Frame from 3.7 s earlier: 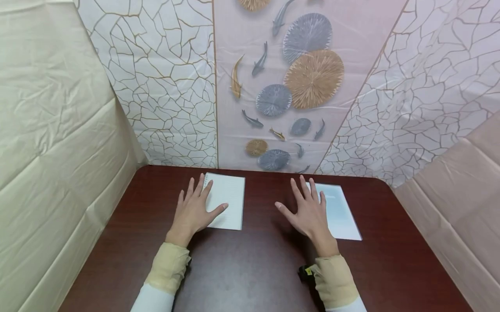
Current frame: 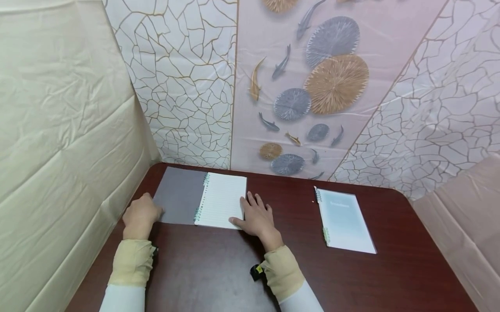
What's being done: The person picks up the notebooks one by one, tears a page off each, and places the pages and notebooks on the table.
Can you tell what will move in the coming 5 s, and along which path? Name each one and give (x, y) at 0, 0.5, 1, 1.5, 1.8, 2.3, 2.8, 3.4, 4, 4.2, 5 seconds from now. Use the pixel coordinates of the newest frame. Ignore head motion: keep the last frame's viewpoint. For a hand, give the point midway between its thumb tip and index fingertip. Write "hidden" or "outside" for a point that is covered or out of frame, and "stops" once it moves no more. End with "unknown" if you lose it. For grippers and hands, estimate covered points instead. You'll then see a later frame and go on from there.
left hand: (161, 204) (182, 195) (215, 193) (216, 193) unknown

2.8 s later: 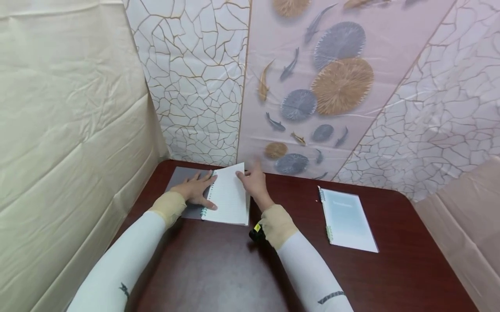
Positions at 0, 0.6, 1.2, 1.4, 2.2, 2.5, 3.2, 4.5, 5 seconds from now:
white punched notebook page: (230, 194) (228, 195) (228, 196) (228, 196) (228, 196) (229, 196) (229, 195) (235, 203) (242, 205)
right hand: (248, 166) (250, 180) (251, 183) (251, 184) (252, 186) (254, 186) (248, 191) (257, 212) (266, 212)

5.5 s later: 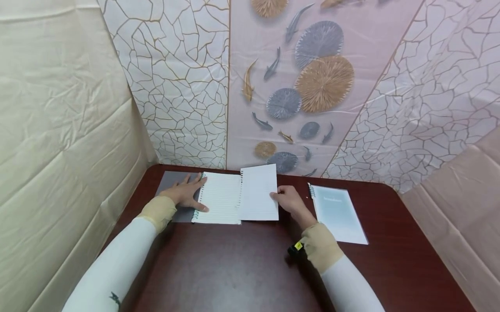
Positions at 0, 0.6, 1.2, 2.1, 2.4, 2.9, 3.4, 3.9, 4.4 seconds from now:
white spiral notebook with translucent cover: (205, 198) (205, 198) (204, 199) (203, 198) (204, 198) (208, 196) (218, 198) stops
left hand: (213, 192) (213, 193) (203, 178) (183, 167) (172, 170) (183, 166) (219, 169) (238, 177) (240, 189)
right hand: (279, 195) (284, 203) (237, 203) (234, 209) unknown

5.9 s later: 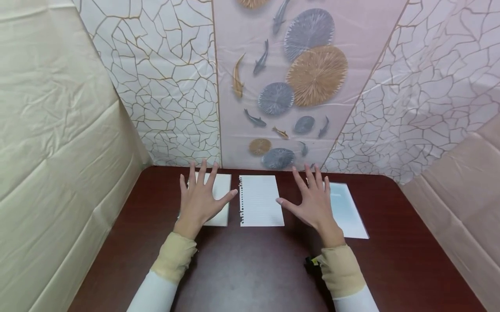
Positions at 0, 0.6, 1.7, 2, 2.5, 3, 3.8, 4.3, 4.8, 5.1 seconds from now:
light blue spiral notebook: (339, 209) (339, 209) (337, 208) (338, 208) (338, 207) (336, 205) (327, 206) (318, 206) (316, 205) (313, 206)
left hand: (232, 177) (282, 187) (328, 225) (329, 225) (329, 225) (330, 225) (315, 181) (296, 182) (284, 190) (279, 193)

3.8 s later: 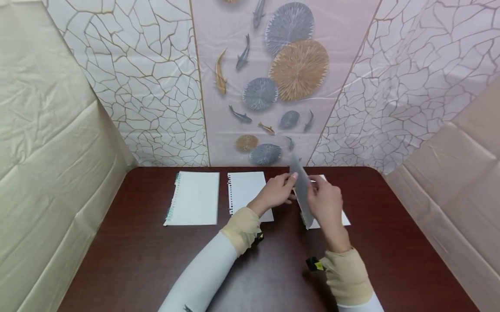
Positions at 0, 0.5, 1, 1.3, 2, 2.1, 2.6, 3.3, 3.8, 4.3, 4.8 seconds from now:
light blue spiral notebook: (314, 199) (305, 199) (303, 199) (301, 200) (299, 203) (299, 202) (299, 203) (299, 203) (299, 203) (298, 203) hidden
left hand: (301, 175) (283, 177) (272, 186) (267, 189) (280, 192) (290, 193) (299, 201) (309, 201) stops
right hand: (312, 179) (276, 193) (268, 205) (269, 211) (309, 184) (314, 181) (323, 185) unknown

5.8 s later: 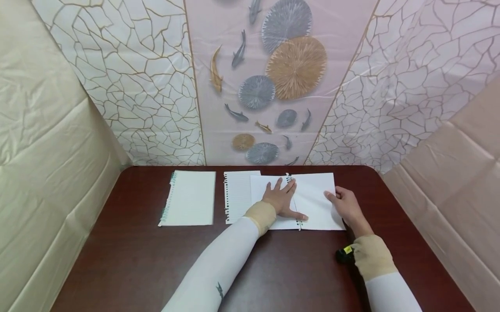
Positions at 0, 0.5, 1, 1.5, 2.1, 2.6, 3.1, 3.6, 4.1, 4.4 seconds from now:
white punched notebook page: (318, 201) (320, 199) (321, 200) (325, 206) (334, 210) (341, 196) (352, 186) (368, 197) (368, 203) (367, 205)
right hand: (333, 194) (333, 189) (336, 198) (340, 207) (348, 212) (355, 198) (367, 184) (382, 198) (383, 202) (383, 203)

